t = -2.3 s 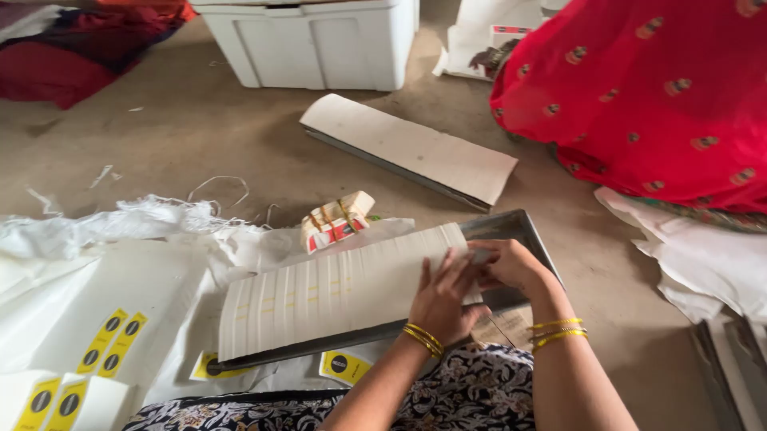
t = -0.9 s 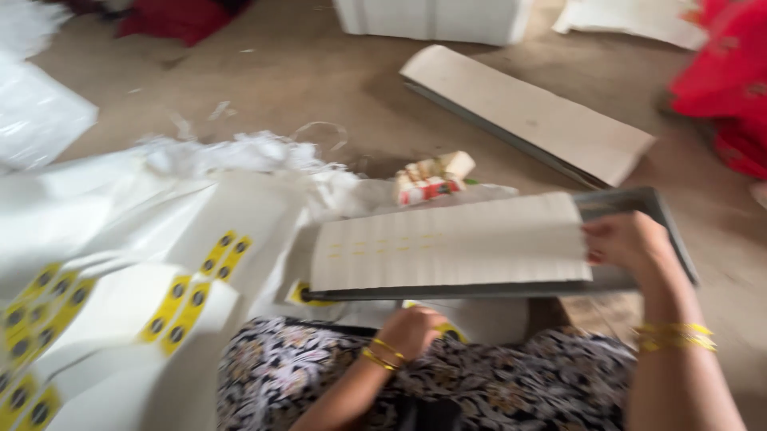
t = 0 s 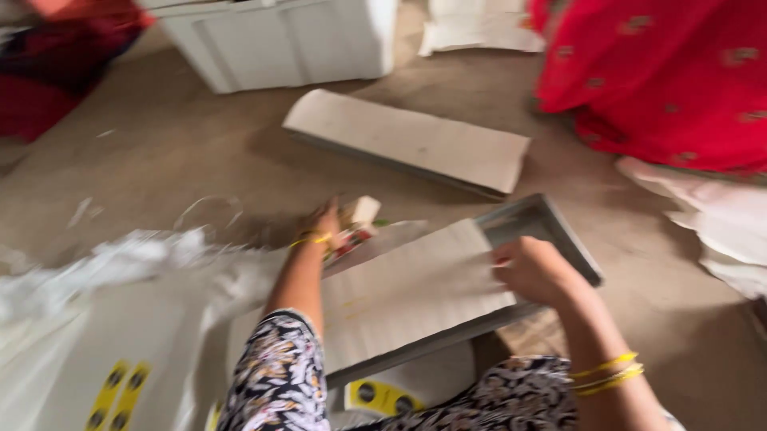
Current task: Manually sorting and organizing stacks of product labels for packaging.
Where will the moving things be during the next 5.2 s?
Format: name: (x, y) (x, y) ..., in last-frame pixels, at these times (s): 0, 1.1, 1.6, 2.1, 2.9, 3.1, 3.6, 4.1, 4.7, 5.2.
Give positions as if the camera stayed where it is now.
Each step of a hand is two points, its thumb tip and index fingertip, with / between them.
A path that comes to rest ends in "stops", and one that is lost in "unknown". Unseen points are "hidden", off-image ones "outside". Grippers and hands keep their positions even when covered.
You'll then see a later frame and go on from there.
rubber-banded bundle of red and white labels: (356, 227) (554, 206) hidden hidden hidden hidden hidden hidden hidden hidden
stack of yellow Nescafe labels: outside outside outside outside outside outside outside outside (130, 352) outside
left hand: (349, 248)/(331, 195) (457, 251)/(446, 196) outside outside outside outside outside outside outside outside
right hand: (497, 274)/(497, 260) (476, 268)/(493, 254) (518, 234)/(516, 231) unknown

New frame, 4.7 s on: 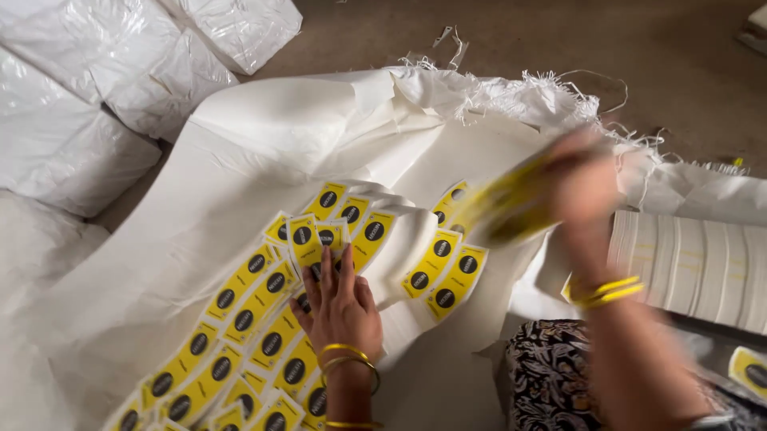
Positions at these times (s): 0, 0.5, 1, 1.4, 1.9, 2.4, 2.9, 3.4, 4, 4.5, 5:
stack of yellow Nescafe labels: (515, 201) outside outside outside outside outside outside outside outside outside outside
left hand: (359, 282)/(344, 245) (548, 377)/(549, 340) outside outside outside outside outside outside outside/(571, 421) outside/(557, 409) outside/(485, 422)
right hand: (545, 176)/(545, 189) outside outside outside outside outside outside outside outside outside outside

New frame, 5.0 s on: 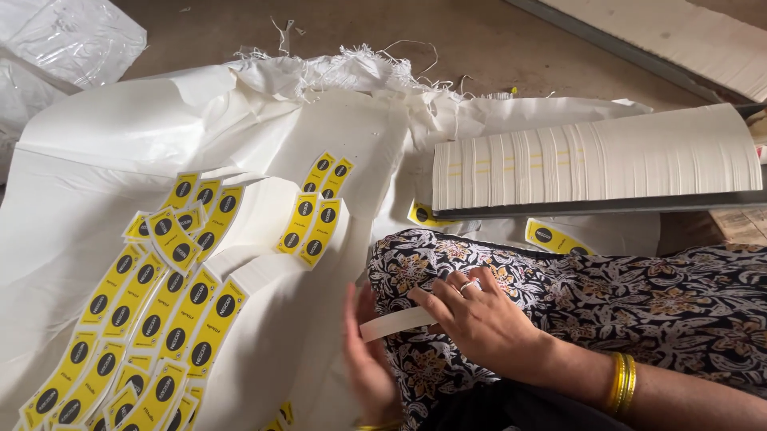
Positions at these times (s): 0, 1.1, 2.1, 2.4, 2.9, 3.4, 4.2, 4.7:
rubber-banded bundle of red and white labels: (759, 132) (759, 132) outside (580, 81) (548, 99) stops
stack of yellow Nescafe labels: (407, 320) (623, 187) (766, 213) (761, 211) (755, 208) outside outside outside
left hand: (337, 329)/(339, 291) (590, 181)/(619, 133) outside (593, 93)/(606, 38) outside outside/(761, 33) outside outside
right hand: (441, 322)/(416, 285) (657, 228)/(651, 194) outside outside outside outside outside outside/(763, 111)

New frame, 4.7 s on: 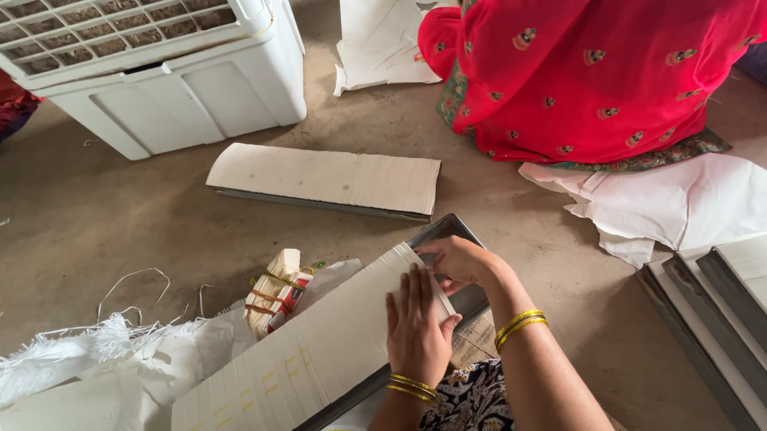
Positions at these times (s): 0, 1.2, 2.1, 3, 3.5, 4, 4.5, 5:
rubber-banded bundle of red and white labels: (277, 295) (277, 295) (286, 274) (260, 307) stops
left hand: (465, 319)/(423, 269) (464, 326)/(437, 275) (299, 291)/(263, 261) outside outside outside outside outside
right hand: (438, 272)/(417, 253) (446, 280)/(422, 257) (432, 282)/(429, 271) (446, 260)/(444, 262) unknown

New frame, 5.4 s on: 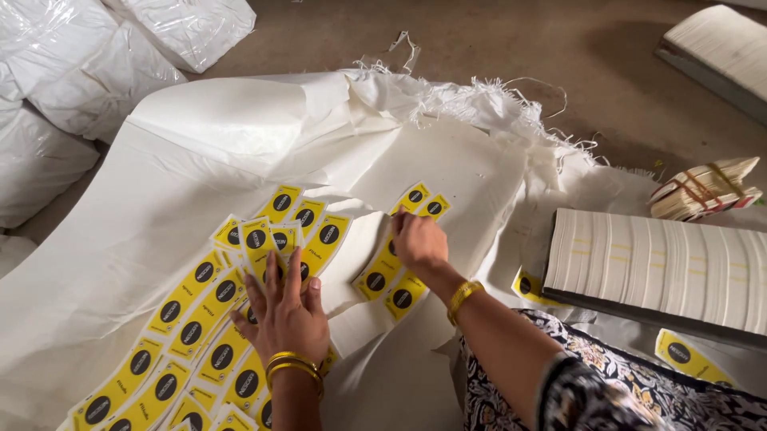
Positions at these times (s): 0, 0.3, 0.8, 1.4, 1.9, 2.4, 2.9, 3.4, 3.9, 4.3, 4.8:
stack of yellow Nescafe labels: (394, 273) (393, 276) (405, 265) (748, 382) outside (746, 408) (665, 421) (679, 418) outside (520, 430) (519, 430)
left hand: (315, 281)/(294, 248) (315, 282)/(294, 250) (318, 282)/(295, 249) (515, 315)/(506, 282) outside outside/(745, 385) (639, 398)/(627, 400) (701, 410)/(664, 376) outside outside/(443, 408) outside/(451, 400)
right hand: (392, 212)/(400, 235) (396, 219)/(401, 245) (448, 188)/(452, 203) outside outside (760, 429)/outside (735, 413)/(704, 426) (758, 419)/(683, 408) outside outside/(529, 387) outside/(537, 394)

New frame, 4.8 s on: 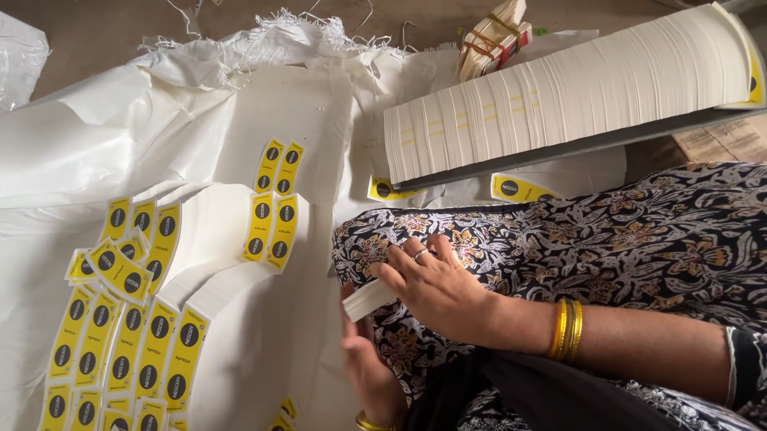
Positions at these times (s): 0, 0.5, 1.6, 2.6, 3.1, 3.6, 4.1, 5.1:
stack of yellow Nescafe labels: (378, 295) (409, 275) (392, 274) outside outside outside outside outside
left hand: (320, 348)/(323, 300) (368, 248)/(358, 231) (391, 288)/(371, 246) outside (745, 0)/outside (732, 13)/(746, 5) outside/(746, 3) outside
right hand: (408, 291)/(378, 262) (435, 261)/(414, 216) (413, 281)/(403, 252) outside outside outside outside outside

